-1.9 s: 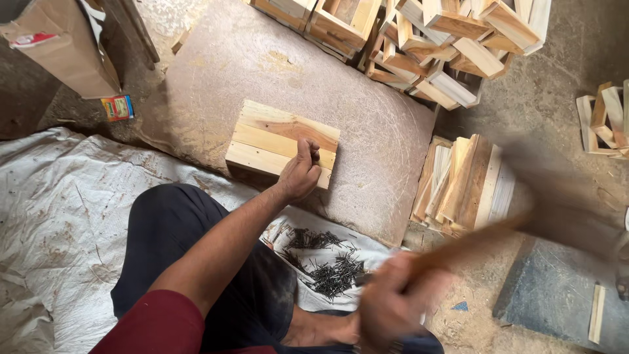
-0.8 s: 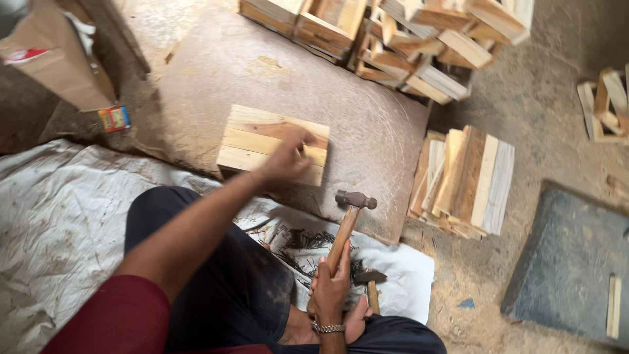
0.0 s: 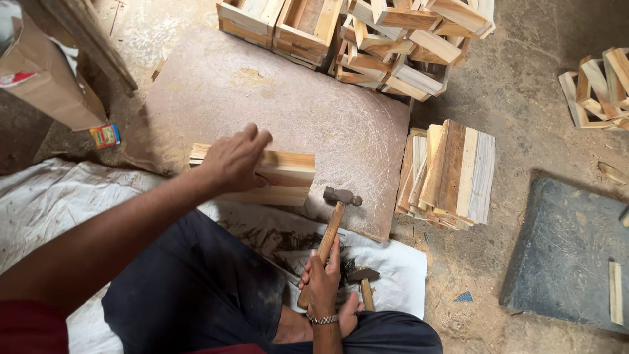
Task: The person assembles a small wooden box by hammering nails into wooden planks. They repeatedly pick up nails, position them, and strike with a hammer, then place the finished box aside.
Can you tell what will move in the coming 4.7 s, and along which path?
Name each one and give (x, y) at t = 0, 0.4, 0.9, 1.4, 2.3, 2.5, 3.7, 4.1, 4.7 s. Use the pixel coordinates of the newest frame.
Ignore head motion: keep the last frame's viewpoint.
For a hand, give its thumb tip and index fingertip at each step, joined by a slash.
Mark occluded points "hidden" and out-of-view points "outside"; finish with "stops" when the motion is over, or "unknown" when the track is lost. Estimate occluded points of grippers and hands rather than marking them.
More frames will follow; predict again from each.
small wooden box: (255, 175) (272, 154) (271, 151) (270, 151) (295, 149) (295, 145) (297, 141) (301, 137) (302, 136)
ball-peen hammer with wooden handle: (329, 236) (330, 233) (439, 173) (348, 205) (273, 180) (294, 158) (373, 124) (293, 181) (279, 169)
left hand: (265, 189)/(265, 143) (277, 160)/(270, 149) (278, 160)/(276, 144) (259, 163)/(266, 126) (265, 167)/(254, 148) (267, 166)/(256, 146) (268, 166)/(260, 145) (262, 162)/(260, 142) (266, 161)/(265, 143)
right hand: (314, 253)/(337, 237) (312, 251)/(336, 233) (373, 220)/(409, 204) (331, 251)/(356, 223) (273, 227)/(283, 191) (294, 211)/(307, 175) (307, 193)/(344, 162) (288, 231)/(304, 196) (288, 204)/(300, 168)

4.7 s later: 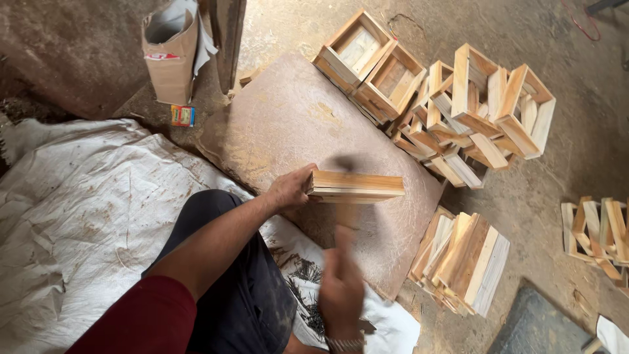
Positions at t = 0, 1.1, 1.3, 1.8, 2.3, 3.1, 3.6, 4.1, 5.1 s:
small wooden box: (355, 187) (331, 183) (328, 179) (293, 168) (310, 185) (328, 205) (328, 205) (328, 206) (328, 215)
ball-peen hammer with wooden handle: (345, 218) (339, 290) (339, 288) (336, 288) (339, 288) (346, 297) (345, 299) (329, 315) (346, 300)
small dark nail: hidden hidden hidden hidden hidden hidden (314, 270) (302, 179) hidden
left hand: (310, 194)/(316, 179) (327, 248)/(339, 228) (324, 230)/(350, 210) (339, 175)/(329, 150) (288, 160)/(279, 150) (300, 298)/(306, 292) (310, 271)/(312, 268) (308, 181)/(311, 180) (321, 170)/(324, 166)
right hand: (343, 252)/(364, 225) (322, 304)/(340, 291) (321, 303)/(337, 291) (318, 303)/(334, 292) (324, 302)/(339, 291) (329, 300)/(328, 300) (330, 304)/(344, 301) (333, 181)/(335, 173) (330, 295)/(364, 295)

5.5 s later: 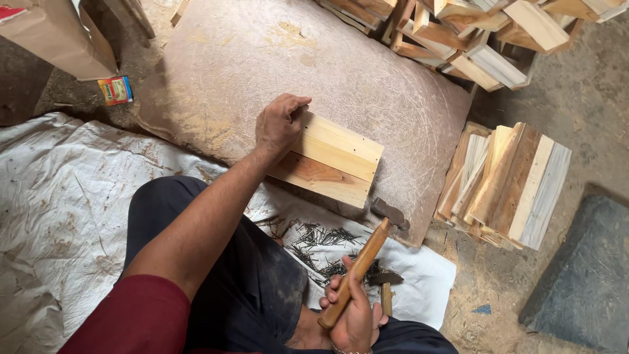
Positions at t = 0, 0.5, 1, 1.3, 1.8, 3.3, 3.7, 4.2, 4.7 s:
ball-peen hammer with wooden handle: (366, 259) (363, 233) (329, 154) (337, 140) (354, 132) (337, 260) (336, 263) (363, 256) (358, 240)
small dark nail: hidden (306, 123) (299, 113) (297, 113) hidden hidden hidden hidden hidden
left hand: (303, 107)/(308, 104) (310, 114)/(314, 107) (310, 116)/(297, 73) (310, 115)/(294, 72) (293, 112)/(285, 73) (297, 139)/(296, 130) (306, 247)/(307, 239) (315, 249)/(316, 244) (313, 227)/(317, 224)
right hand: (354, 274)/(346, 260) (343, 262)/(369, 243) (324, 192)/(343, 161) (324, 182)/(345, 151) (335, 187)/(357, 157) (316, 295)/(343, 269) (316, 289)/(341, 265) (345, 269)/(369, 255) (340, 255)/(363, 239)

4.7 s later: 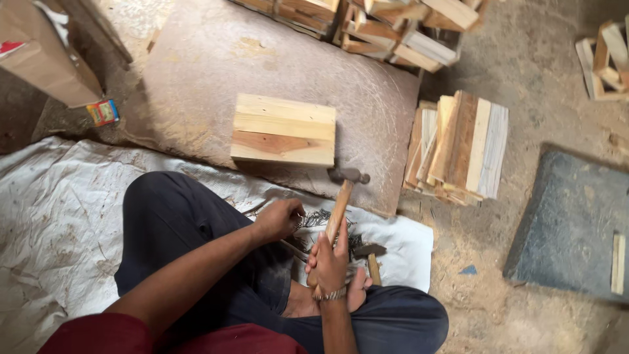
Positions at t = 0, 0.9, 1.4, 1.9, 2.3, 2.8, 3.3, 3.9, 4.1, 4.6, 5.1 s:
ball-peen hammer with wooden handle: (336, 216) (328, 216) (330, 217) (331, 217) (331, 217) (336, 220) (340, 214) (337, 195) (328, 200) (333, 198) (343, 194)
small dark nail: (300, 215) hidden hidden hidden hidden hidden (309, 164) (309, 163) (305, 162) hidden hidden
left hand: (298, 218)/(301, 214) (310, 156)/(314, 152) (311, 158)/(314, 155) (300, 156)/(305, 155) (301, 160)/(304, 157) (302, 161)/(308, 158) (307, 164)/(313, 160) (311, 169)/(315, 136) (312, 168)/(316, 134) (301, 151)/(304, 127) (303, 150)/(301, 135)
right hand: (323, 235)/(344, 219) (314, 237)/(332, 221) (316, 237)/(334, 222) (316, 237)/(334, 223) (316, 239)/(334, 223) (315, 245)/(339, 228) (319, 247)/(344, 228) (322, 237)/(343, 213) (318, 238)/(337, 214) (324, 240)/(341, 217) (332, 236)/(346, 217)

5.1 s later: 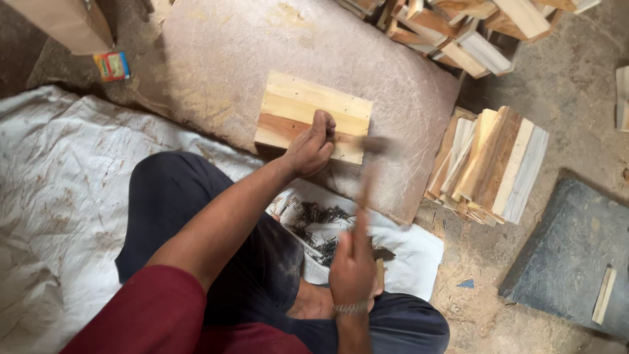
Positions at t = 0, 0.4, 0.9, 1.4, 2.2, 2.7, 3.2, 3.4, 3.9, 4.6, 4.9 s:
ball-peen hammer with wooden handle: (365, 197) (544, 335) (371, 219) (341, 210) (352, 168) (343, 205) (355, 207) (352, 209) (331, 234) stops
left hand: (327, 142)/(328, 125) (329, 140)/(330, 123) (334, 134)/(334, 115) (277, 141)/(271, 143) (290, 171)/(283, 168) (272, 124)/(252, 99) (313, 239)/(317, 232) (314, 242)/(316, 231) (312, 234)/(309, 225) (321, 189)/(324, 186) (339, 117)/(346, 113)
right hand: (348, 239)/(365, 221) (473, 316)/(463, 290) (344, 248)/(375, 234) (323, 240)/(350, 220) (340, 200)/(367, 182) (331, 232)/(354, 216) (338, 224)/(362, 216) (333, 224)/(358, 218) (354, 182)/(370, 169) (345, 124)/(356, 118) (357, 187)/(381, 179)

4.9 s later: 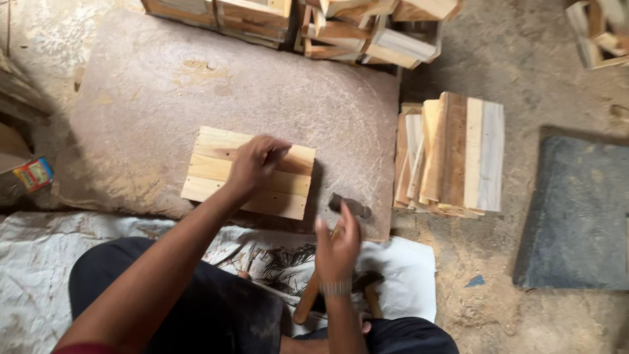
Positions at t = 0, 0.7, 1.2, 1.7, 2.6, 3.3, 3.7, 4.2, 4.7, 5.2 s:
small wooden box: (249, 173) (249, 173) (249, 173) (249, 173) (251, 172) (247, 173) (253, 169) (248, 153) (226, 154) (208, 45)
ball-peen hammer with wooden handle: (326, 256) (334, 250) (335, 191) (333, 173) (357, 156) (386, 196) (333, 225) (329, 215) (328, 219) (323, 213)
left hand: (281, 151)/(287, 146) (284, 141)/(290, 137) (292, 148)/(289, 117) (292, 146)/(275, 101) (278, 134)/(270, 109) (279, 126)/(267, 101) (229, 141)/(194, 126) (240, 148)/(224, 103) (221, 198)/(232, 192) (204, 107)/(216, 107)
right hand: (319, 218)/(343, 201) (329, 276)/(322, 260) (316, 242)/(343, 211) (311, 218)/(330, 191) (339, 202)/(360, 175) (347, 240)/(382, 219) (313, 267)/(339, 242) (311, 256)/(333, 233) (313, 256)/(333, 236) (303, 240)/(325, 227)

